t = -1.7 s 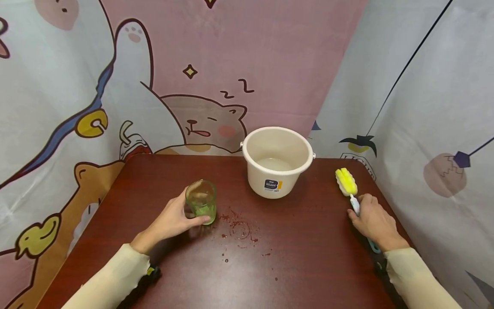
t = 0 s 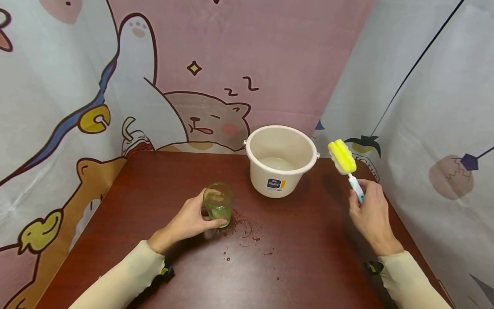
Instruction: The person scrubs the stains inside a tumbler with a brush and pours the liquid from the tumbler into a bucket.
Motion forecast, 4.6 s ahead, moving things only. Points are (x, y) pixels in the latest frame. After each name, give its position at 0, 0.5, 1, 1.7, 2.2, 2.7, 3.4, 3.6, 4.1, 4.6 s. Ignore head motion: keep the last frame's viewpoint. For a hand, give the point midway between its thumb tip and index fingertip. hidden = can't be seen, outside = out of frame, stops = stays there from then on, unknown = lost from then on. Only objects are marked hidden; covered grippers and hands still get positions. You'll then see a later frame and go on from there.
green glass tumbler: (218, 204) (223, 206) (230, 209) (240, 213) stops
yellow sponge brush with white and blue handle: (355, 184) (351, 181) (334, 181) (303, 191) (286, 188) (258, 185) (248, 191) (247, 191) (245, 189) (240, 188)
left hand: (229, 209) (234, 211) (240, 214) (249, 218) (251, 216) stops
right hand: (362, 188) (357, 182) (341, 182) (309, 190) (292, 184) (265, 183) (253, 196) (253, 196) (252, 192) (249, 183)

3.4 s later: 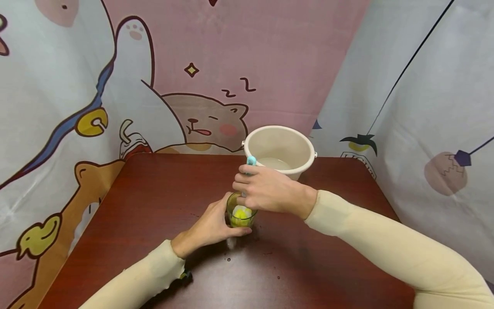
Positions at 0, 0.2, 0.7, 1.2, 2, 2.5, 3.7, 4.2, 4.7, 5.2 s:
yellow sponge brush with white and blue handle: (247, 191) (247, 191) (245, 189) (239, 187) (246, 177) (256, 176) (241, 181) (254, 174) (263, 176) (254, 179)
right hand: (252, 196) (252, 196) (251, 192) (247, 183) (256, 177) (263, 183) (249, 181) (263, 179) (268, 184) (258, 187)

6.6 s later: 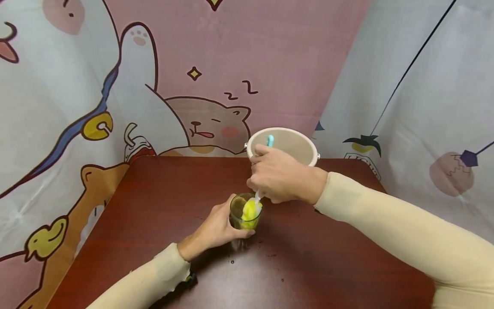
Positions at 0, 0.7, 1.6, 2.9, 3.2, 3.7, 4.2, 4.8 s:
yellow sponge brush with white and blue handle: (260, 183) (264, 183) (253, 189) (277, 184) (276, 186) (271, 190) (268, 186) (263, 178)
right hand: (268, 191) (268, 191) (263, 197) (279, 190) (280, 192) (271, 197) (269, 192) (267, 186)

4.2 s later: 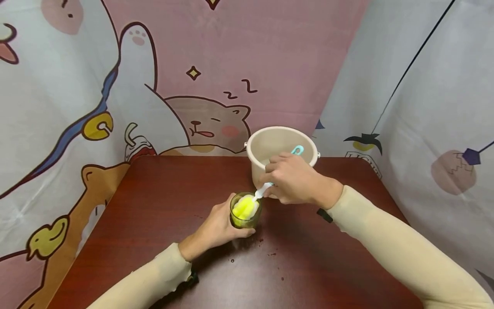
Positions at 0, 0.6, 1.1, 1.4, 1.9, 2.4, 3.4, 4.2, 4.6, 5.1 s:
yellow sponge brush with white and blue handle: (267, 185) (262, 178) (255, 185) (256, 179) (254, 178) (251, 188) (250, 184) (262, 182) (259, 187) (254, 182)
right hand: (268, 191) (266, 186) (260, 195) (261, 187) (259, 190) (259, 196) (255, 183) (268, 190) (260, 197) (260, 185)

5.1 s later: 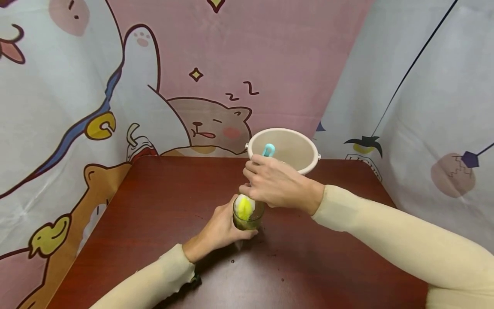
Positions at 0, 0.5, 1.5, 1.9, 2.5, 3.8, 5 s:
yellow sponge brush with white and blue handle: (255, 183) (259, 181) (269, 184) (267, 184) (262, 192) (272, 176) (265, 182)
right hand: (261, 185) (267, 187) (268, 195) (267, 194) (268, 204) (275, 186) (265, 195)

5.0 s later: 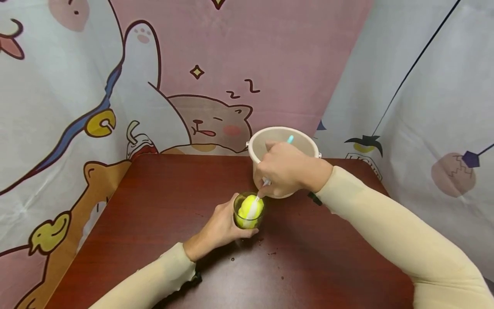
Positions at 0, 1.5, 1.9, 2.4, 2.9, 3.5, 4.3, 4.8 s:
yellow sponge brush with white and blue handle: (266, 181) (268, 190) (261, 188) (254, 184) (259, 186) (254, 192) (260, 186) (266, 187)
right hand: (266, 194) (267, 199) (264, 194) (260, 189) (269, 195) (256, 196) (269, 193) (272, 196)

